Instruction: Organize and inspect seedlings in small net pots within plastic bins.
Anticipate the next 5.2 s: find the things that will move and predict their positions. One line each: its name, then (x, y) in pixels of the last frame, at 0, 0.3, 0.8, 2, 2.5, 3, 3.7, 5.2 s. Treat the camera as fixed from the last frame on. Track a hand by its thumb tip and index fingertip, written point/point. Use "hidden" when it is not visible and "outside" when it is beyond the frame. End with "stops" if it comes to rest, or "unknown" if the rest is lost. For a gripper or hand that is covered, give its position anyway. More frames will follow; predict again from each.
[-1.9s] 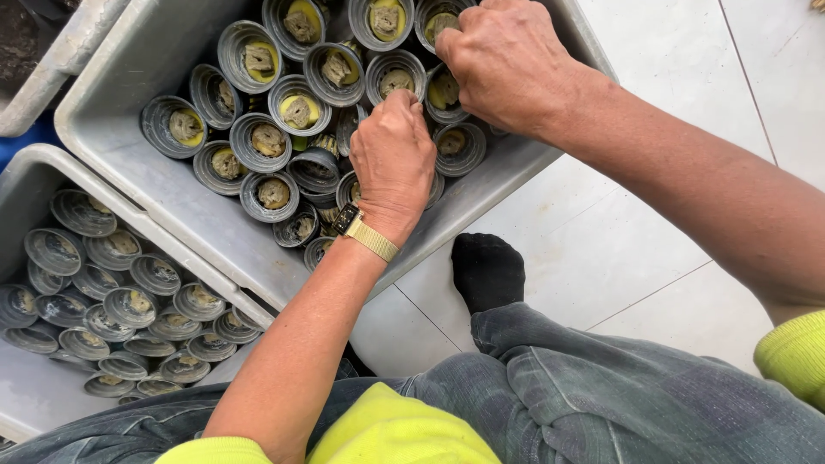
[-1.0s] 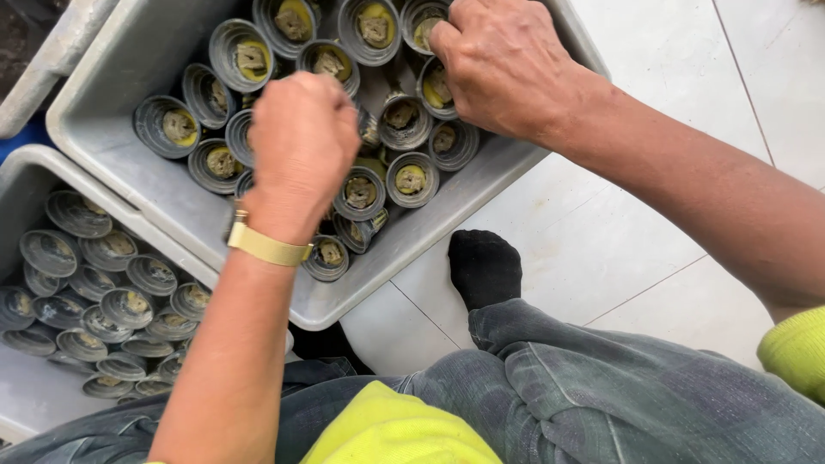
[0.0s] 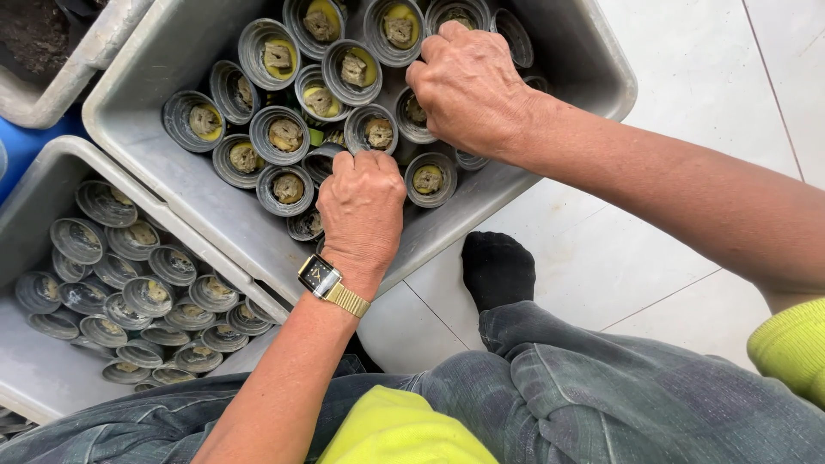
grey net pot with green wick: hidden hidden hidden hidden (509, 105) (509, 105) (509, 105) (560, 104)
grey net pot with yellow sponge: (352, 71) (352, 71) (353, 84) (314, 112) stops
left hand: (376, 182)/(379, 178) (391, 187)/(390, 175) (341, 87)/(321, 92) (301, 90)/(294, 90) (376, 82)/(375, 67) (413, 87)/(417, 78) (444, 91)/(439, 78) (446, 77)/(450, 70)
right hand: (441, 98)/(434, 86) (446, 89)/(436, 75) (384, 82)/(388, 70) (385, 32)/(387, 26) outside (531, 65)/(532, 65) (541, 86)/(550, 75) (597, 66)/(588, 69)

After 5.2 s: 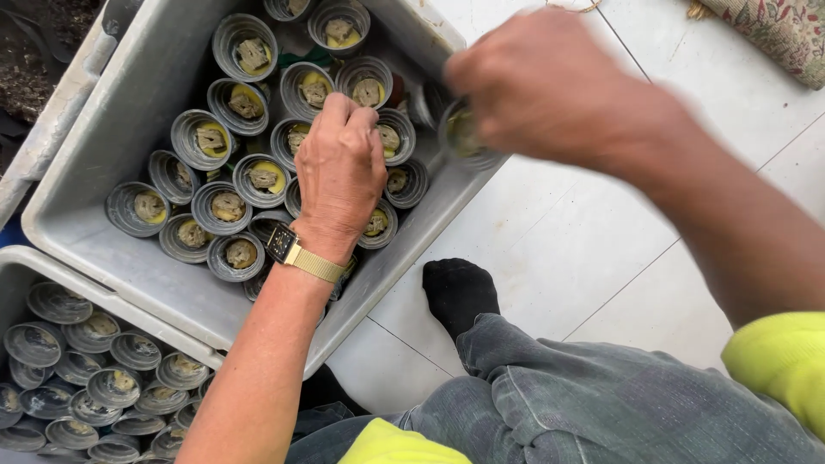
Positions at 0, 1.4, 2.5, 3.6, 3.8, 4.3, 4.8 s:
grey net pot with green wick: (470, 133) hidden (465, 165) stops
grey net pot with yellow sponge: (391, 135) (385, 129) (360, 155) (362, 157) (370, 150) (391, 130) (391, 130)
left hand: (371, 125)/(373, 118) (365, 123)/(366, 119) (342, 132)/(345, 120) (341, 139)/(336, 136) (341, 144)/(338, 139) (335, 129)/(341, 123) (382, 162)/(377, 138)
right hand: (497, 94)/(492, 97) (433, 112)/(431, 114) (391, 171)/(393, 162) (395, 159)/(397, 152) (403, 153)/(393, 150) (420, 100)/(398, 88) (414, 98)/(420, 87)

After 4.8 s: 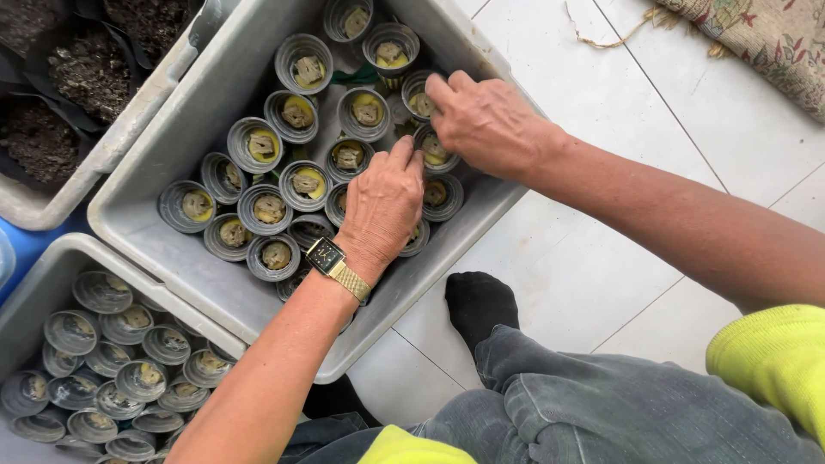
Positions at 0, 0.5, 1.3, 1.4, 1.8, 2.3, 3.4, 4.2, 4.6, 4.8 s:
grey net pot with yellow sponge: (391, 50) (391, 50) hidden hidden hidden (384, 55) (369, 84) (376, 92) (375, 87) (384, 82)
left hand: (419, 175)/(417, 152) (416, 172)/(421, 119) (429, 176)/(425, 144) (429, 180)/(424, 141) (384, 133)/(378, 106) (364, 115)/(365, 90) (374, 116)/(367, 89) (385, 111)/(379, 108) (386, 109)/(379, 109) (392, 109)/(386, 107)
right hand: (454, 120)/(461, 111) (461, 126)/(464, 117) (368, 95)/(367, 82) (378, 94)/(372, 80) (399, 85)/(393, 76) (409, 91)/(395, 82) (411, 89)/(400, 86) (441, 134)/(445, 127) (450, 137)/(453, 141) (458, 145)/(461, 142)

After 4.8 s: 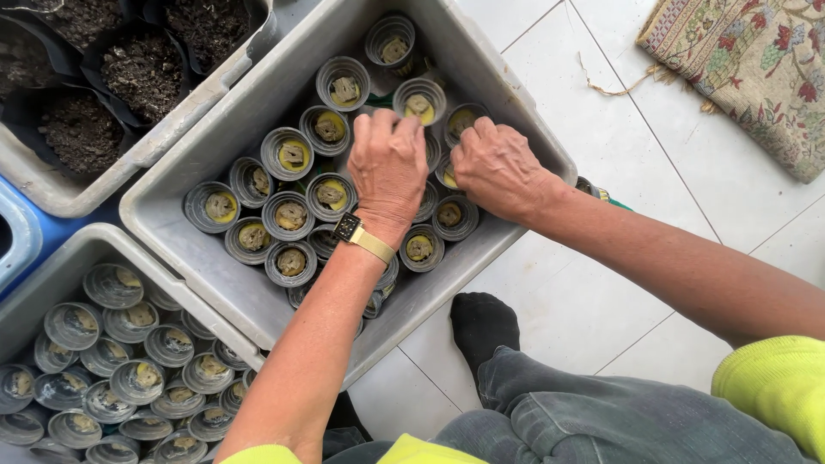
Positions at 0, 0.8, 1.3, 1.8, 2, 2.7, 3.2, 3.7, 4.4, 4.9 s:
grey net pot with green wick: (586, 189) (586, 189) (586, 189) (586, 189) (586, 189) (352, 46) (322, 80) (322, 80) hidden hidden
grey net pot with pale plug: (343, 84) (340, 82) (365, 110) (370, 118) (370, 118) (370, 118) (370, 118) hidden hidden hidden
left hand: (418, 127)/(412, 125) (454, 171)/(424, 135) (412, 162)/(396, 142) (372, 148)/(366, 125) (382, 148)/(373, 130) (404, 152)/(382, 132) (406, 153)/(383, 123) (343, 116)/(329, 115) (299, 256)/(301, 254) (336, 261)/(331, 260)
right hand: (475, 165)/(478, 162) (385, 110)/(376, 99) (398, 132)/(400, 123) (509, 63)/(496, 67) (594, 142)/(610, 143) (380, 31)/(377, 35) (370, 37)/(374, 42) (434, 65)/(431, 73) (404, 282)/(369, 279) (402, 286)/(378, 281)

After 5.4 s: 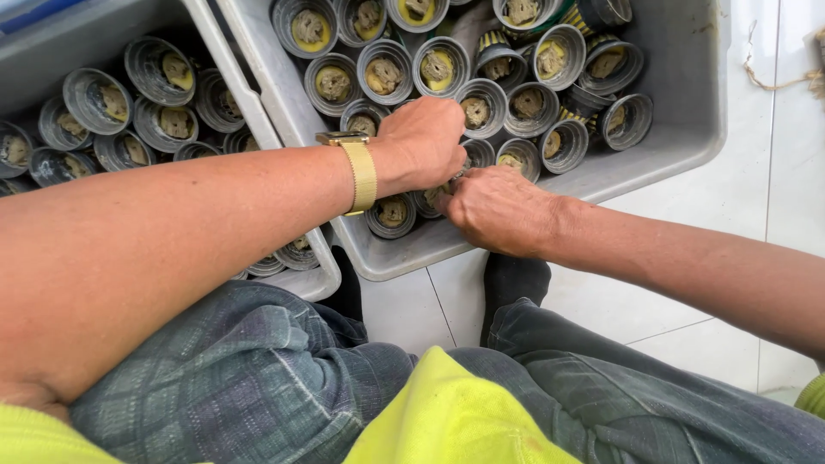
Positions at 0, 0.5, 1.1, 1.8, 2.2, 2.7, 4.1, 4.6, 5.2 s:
left hand: (451, 153)/(441, 151) (455, 152)/(448, 146) (420, 182)/(411, 177) (433, 162)/(433, 150) (424, 186)/(442, 141) (395, 125)/(403, 124) (395, 120)/(403, 124) (397, 114)/(402, 117) (385, 192)/(386, 195)
right hand: (469, 215)/(460, 207) (460, 209)/(462, 205) (472, 209)/(447, 195) (512, 75)/(511, 66) (513, 36)/(502, 16) (524, 63)/(500, 43) (433, 194)/(434, 184) (435, 199)/(435, 189) (442, 195)/(445, 182)

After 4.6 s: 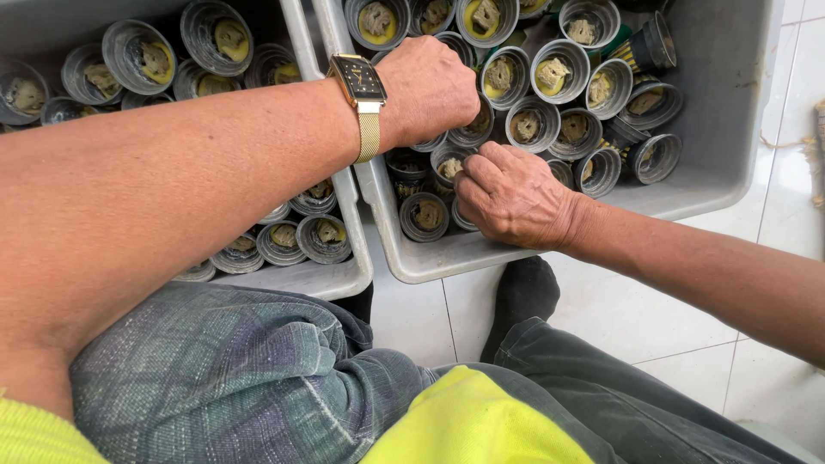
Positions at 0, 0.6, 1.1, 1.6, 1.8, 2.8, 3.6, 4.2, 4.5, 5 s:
left hand: (432, 105)/(437, 108) (413, 184)/(413, 187) (410, 216)/(412, 214) (415, 226)/(414, 227) (415, 224)/(422, 221) (403, 171)/(411, 160) (369, 68)/(378, 66) (384, 61)/(393, 58) (397, 80)/(403, 68) (402, 86)/(408, 75)
right hand: (465, 196)/(467, 186) (472, 193)/(477, 181) (477, 189)/(479, 176) (481, 198)/(485, 185) (486, 201)/(493, 189) (496, 194)/(503, 182) (462, 178)/(458, 161) (468, 175)/(474, 162) stops

